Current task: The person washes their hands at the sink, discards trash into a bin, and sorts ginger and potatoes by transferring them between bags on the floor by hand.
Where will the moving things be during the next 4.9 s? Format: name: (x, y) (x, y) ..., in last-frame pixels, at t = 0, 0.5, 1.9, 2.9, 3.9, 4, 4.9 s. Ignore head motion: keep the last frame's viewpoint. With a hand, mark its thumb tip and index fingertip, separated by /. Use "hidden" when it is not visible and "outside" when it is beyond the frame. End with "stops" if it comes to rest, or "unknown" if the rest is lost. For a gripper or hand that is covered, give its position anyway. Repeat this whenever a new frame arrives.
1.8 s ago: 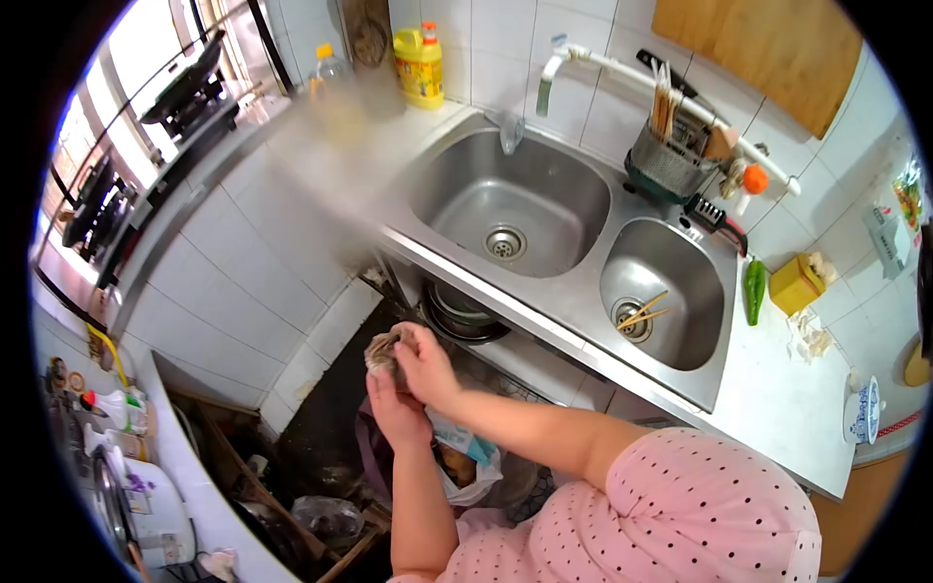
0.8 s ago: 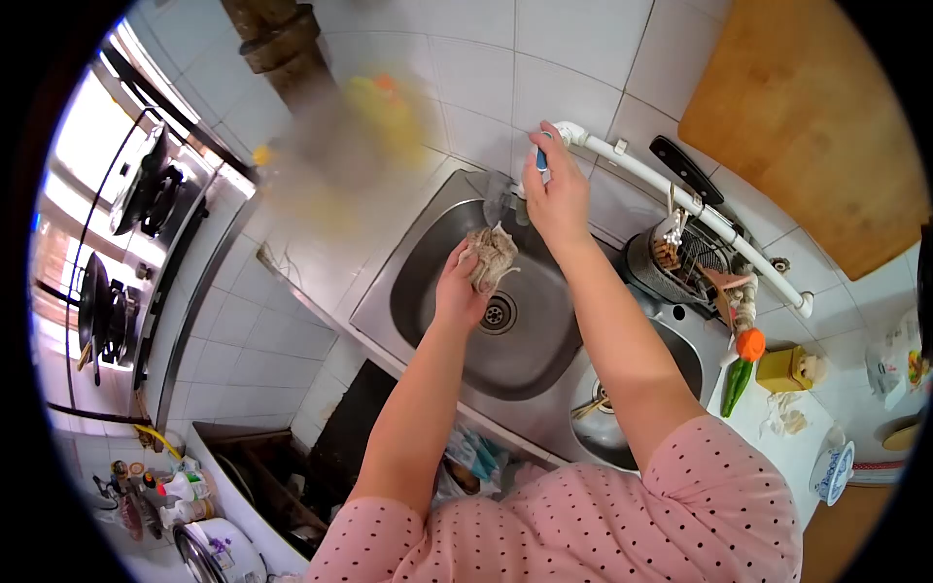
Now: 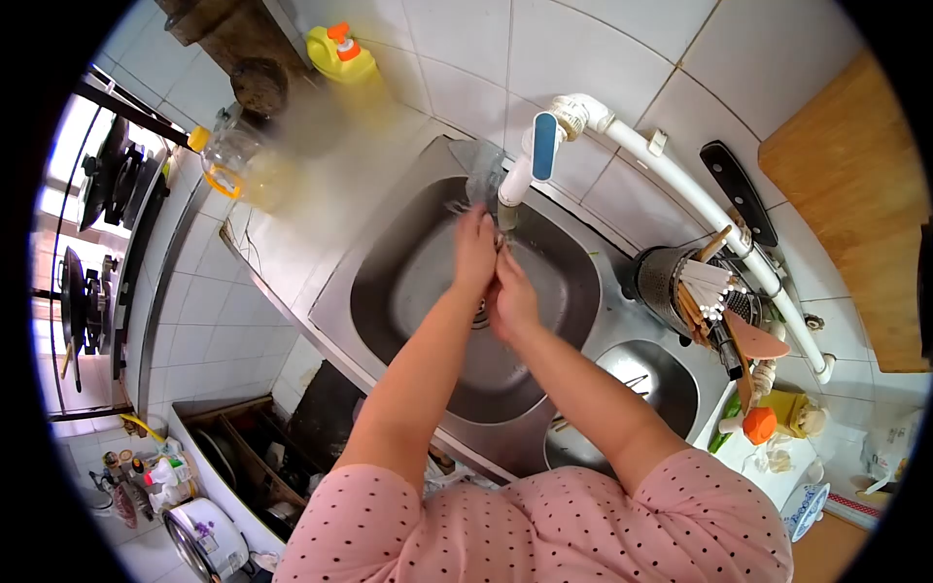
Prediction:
left hand: (488, 219)/(487, 211) (499, 246)/(507, 241) (507, 244)/(504, 247) (470, 237)/(468, 223) (484, 228)/(468, 214) (493, 242)/(473, 223) (505, 222)/(508, 225)
right hand: (504, 250)/(494, 232) (510, 233)/(495, 226) (518, 226)/(503, 234) (501, 228)/(486, 228) (495, 237)/(484, 222) (503, 223)/(493, 210) (522, 237)/(517, 218)

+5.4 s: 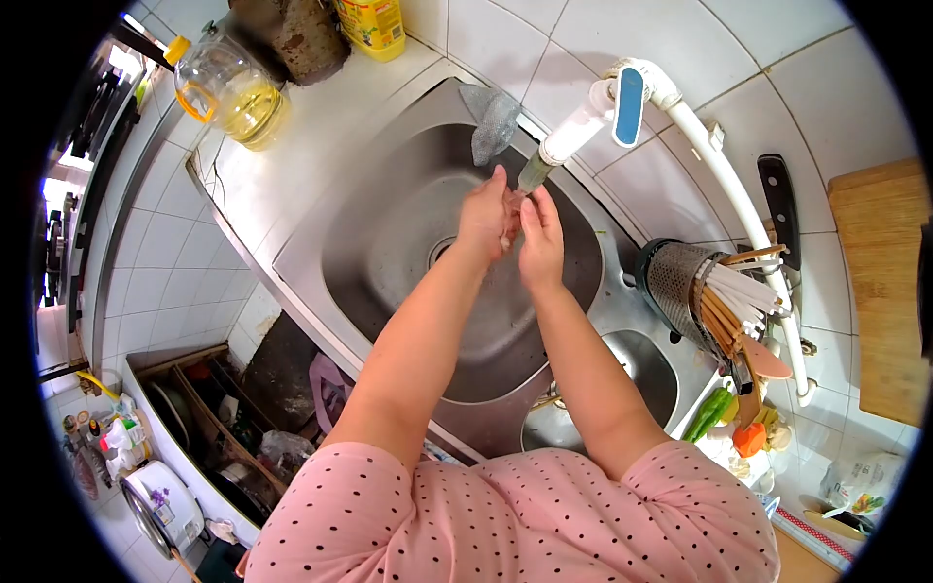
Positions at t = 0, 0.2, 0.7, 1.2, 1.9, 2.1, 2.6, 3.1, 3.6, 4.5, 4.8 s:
beige cleaning rag: (512, 216) (510, 208) (513, 217) (524, 204) (512, 212) (502, 248) (497, 254) (468, 278) (336, 412) (373, 419) (379, 413)
left hand: (500, 170)/(511, 188) (505, 171)/(521, 184) (512, 177)/(508, 179) (520, 173)/(530, 184) (494, 186)/(524, 187) (505, 217)/(530, 233) (499, 253)/(496, 271) (463, 289)/(451, 291) (345, 433)/(319, 399) (361, 434)/(352, 421) (364, 424)/(356, 413)
right hand: (526, 201)/(525, 179) (555, 193)/(550, 173) (599, 176)/(593, 151) (639, 144)/(614, 58) (499, 231)/(515, 188) (489, 242)/(496, 200) (509, 217)/(496, 237) (498, 237)/(477, 249) (338, 397)/(337, 379) (376, 393)/(369, 397) (385, 400)/(376, 402)

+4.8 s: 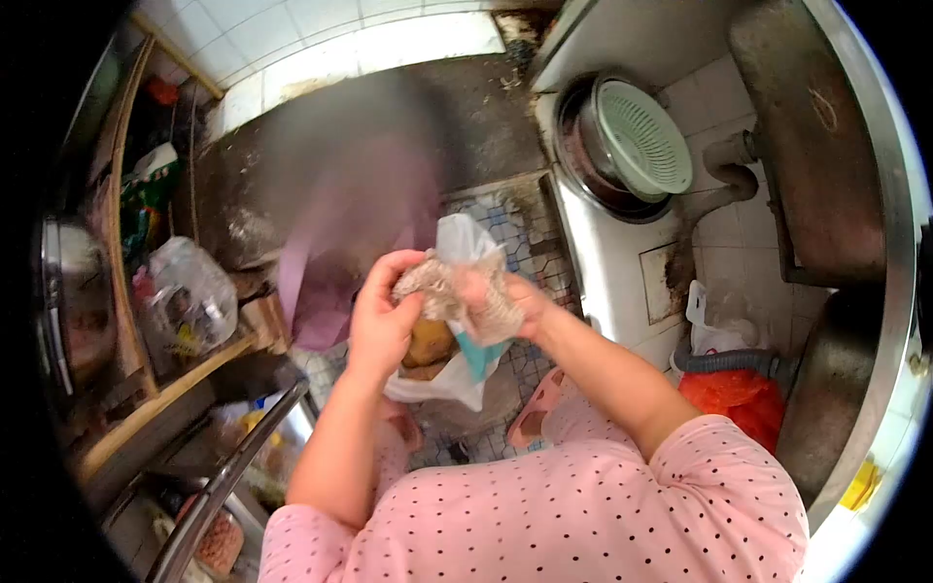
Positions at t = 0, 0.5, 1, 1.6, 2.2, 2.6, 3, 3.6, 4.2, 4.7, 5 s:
beige cleaning rag: (464, 293) (523, 282) (662, 283) (592, 336) (600, 230) (598, 331) (627, 349) (584, 313) (520, 376) (432, 430) (273, 535)
left hand: (421, 297)/(422, 259) (459, 331)/(455, 285) (550, 324)/(556, 298) (539, 390)/(545, 374) (545, 361)/(550, 349) (559, 395)/(566, 382) (504, 444)/(514, 427) (462, 428)/(464, 408) (490, 441)/(481, 395) (416, 476)/(401, 454) (286, 582)/(269, 568)
right hand: (485, 275)/(455, 272) (538, 281)/(506, 271) (677, 281)/(663, 269) (579, 369)/(587, 338) (584, 240)/(598, 223) (584, 369)/(597, 336) (608, 356)/(631, 352) (575, 338)/(583, 316) (540, 404)/(532, 345) (446, 488)/(421, 457) (409, 508)/(381, 494)

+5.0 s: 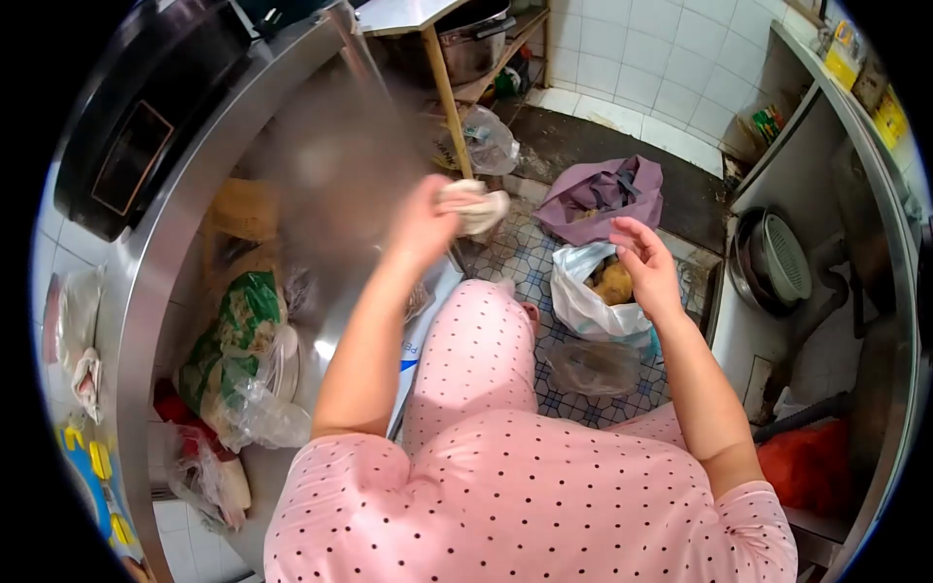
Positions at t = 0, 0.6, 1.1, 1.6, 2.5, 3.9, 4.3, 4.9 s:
beige cleaning rag: (474, 207) (408, 237) (366, 258) stops
purple fabric tote bag: (602, 198) (602, 198) (617, 195) (620, 210) (645, 226) (650, 211) stops
large knobby ginger root: hidden hidden (604, 217) (604, 217) (622, 232) (673, 270) (681, 251) (687, 273)
left hand: (452, 214)/(461, 193) (476, 247)/(454, 204) (612, 244)/(611, 230) (619, 279)/(632, 268) (603, 223)/(609, 221) (669, 224)/(675, 244) (667, 237)/(665, 260) (640, 320)/(630, 330)
right hand: (617, 251)/(616, 221) (627, 312)/(628, 297) (660, 301)/(664, 283) (665, 286)/(667, 275) (643, 252)/(669, 254) (691, 251)/(670, 248) (701, 244)/(685, 242) (708, 262)/(688, 260)

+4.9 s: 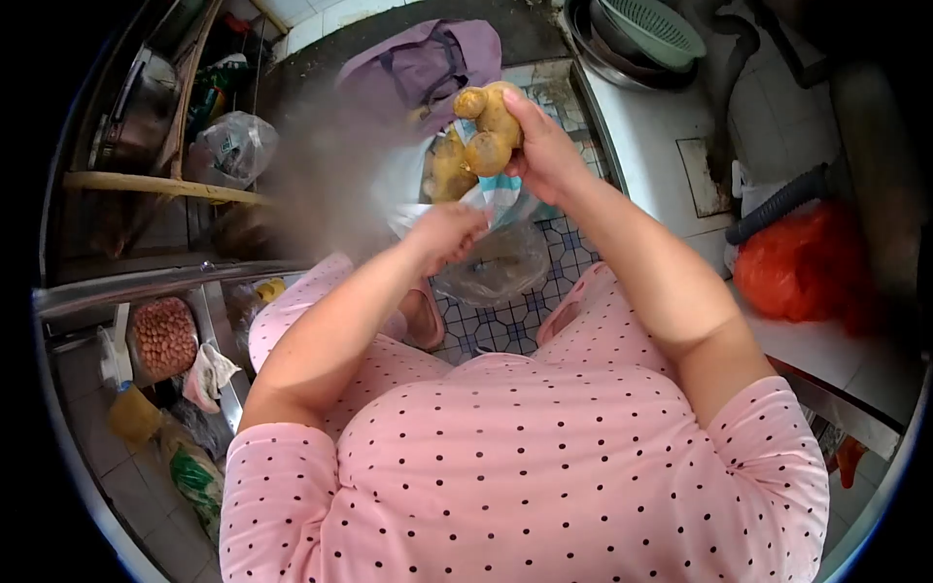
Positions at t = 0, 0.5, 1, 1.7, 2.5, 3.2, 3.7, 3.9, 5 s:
purple fabric tote bag: (426, 76) (426, 76) (426, 76) (426, 76) (426, 76) (426, 76) (402, 50) outside (560, 162)
large knobby ginger root: (491, 127) (525, 178) (536, 158) (521, 145) (527, 142) (451, 130) (300, 65) (282, 60) (487, 154)
left hand: (486, 211)/(482, 230) (457, 191)/(480, 209) (486, 161)/(511, 173) (453, 157)/(481, 174) (495, 260)/(493, 266) (470, 158)/(457, 138) (318, 66)/(333, 76) (298, 60)/(317, 65) (466, 165)/(464, 149)
right hand: (509, 94)/(486, 107) (538, 152)/(525, 142) (560, 135)/(534, 127) (534, 134)/(543, 120) (547, 117)/(530, 116) (467, 112)/(473, 110) (444, 37)/(435, 30) outside (647, 185)/(676, 151)

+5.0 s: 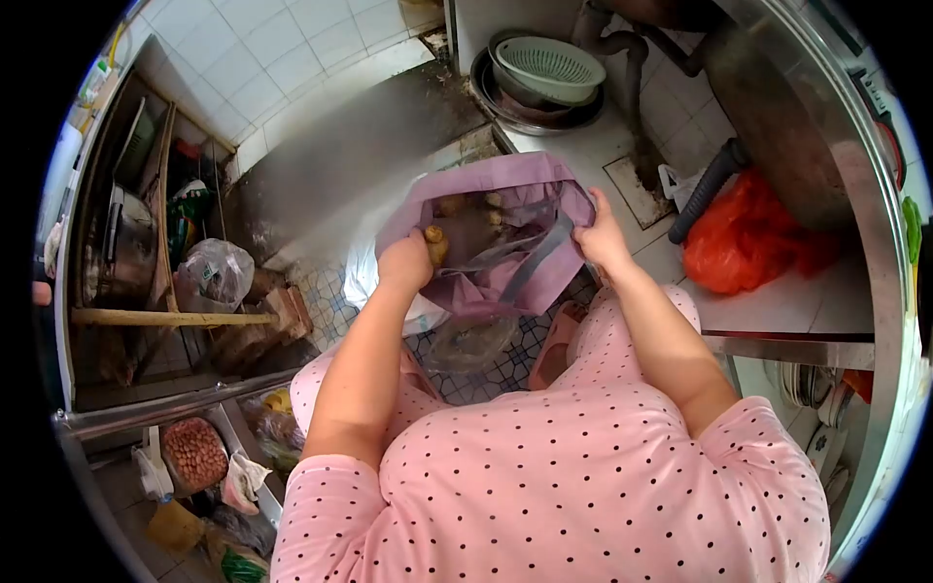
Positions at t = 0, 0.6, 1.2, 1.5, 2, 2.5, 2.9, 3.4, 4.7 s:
purple fabric tote bag: (496, 233) (491, 227) (454, 233) (464, 221) (484, 243) (485, 232) (475, 218) (453, 220) (316, 248)
large knobby ginger root: (434, 243) (400, 232) (379, 245) (385, 236) (402, 230) (378, 255) (376, 257) (374, 260) hidden
small ginger piece: (493, 217) (493, 217) (493, 217) (493, 217) (493, 217) (469, 212) (447, 207) (412, 201) hidden
left hand: (419, 257)/(415, 243) (393, 251)/(386, 242) (382, 269)/(365, 253) (393, 259)/(375, 237) (406, 247)/(397, 242) (392, 273)/(368, 262) (415, 223)/(403, 211) (319, 198)/(326, 180) (217, 229)/(219, 223)
right hand: (575, 227)/(593, 187) (606, 170)/(579, 181) (501, 212)/(490, 220) (510, 224)/(507, 232) (478, 219)/(471, 215) (446, 200)/(448, 190) (427, 201)/(432, 195) (400, 208)/(398, 190) (286, 232)/(288, 232)

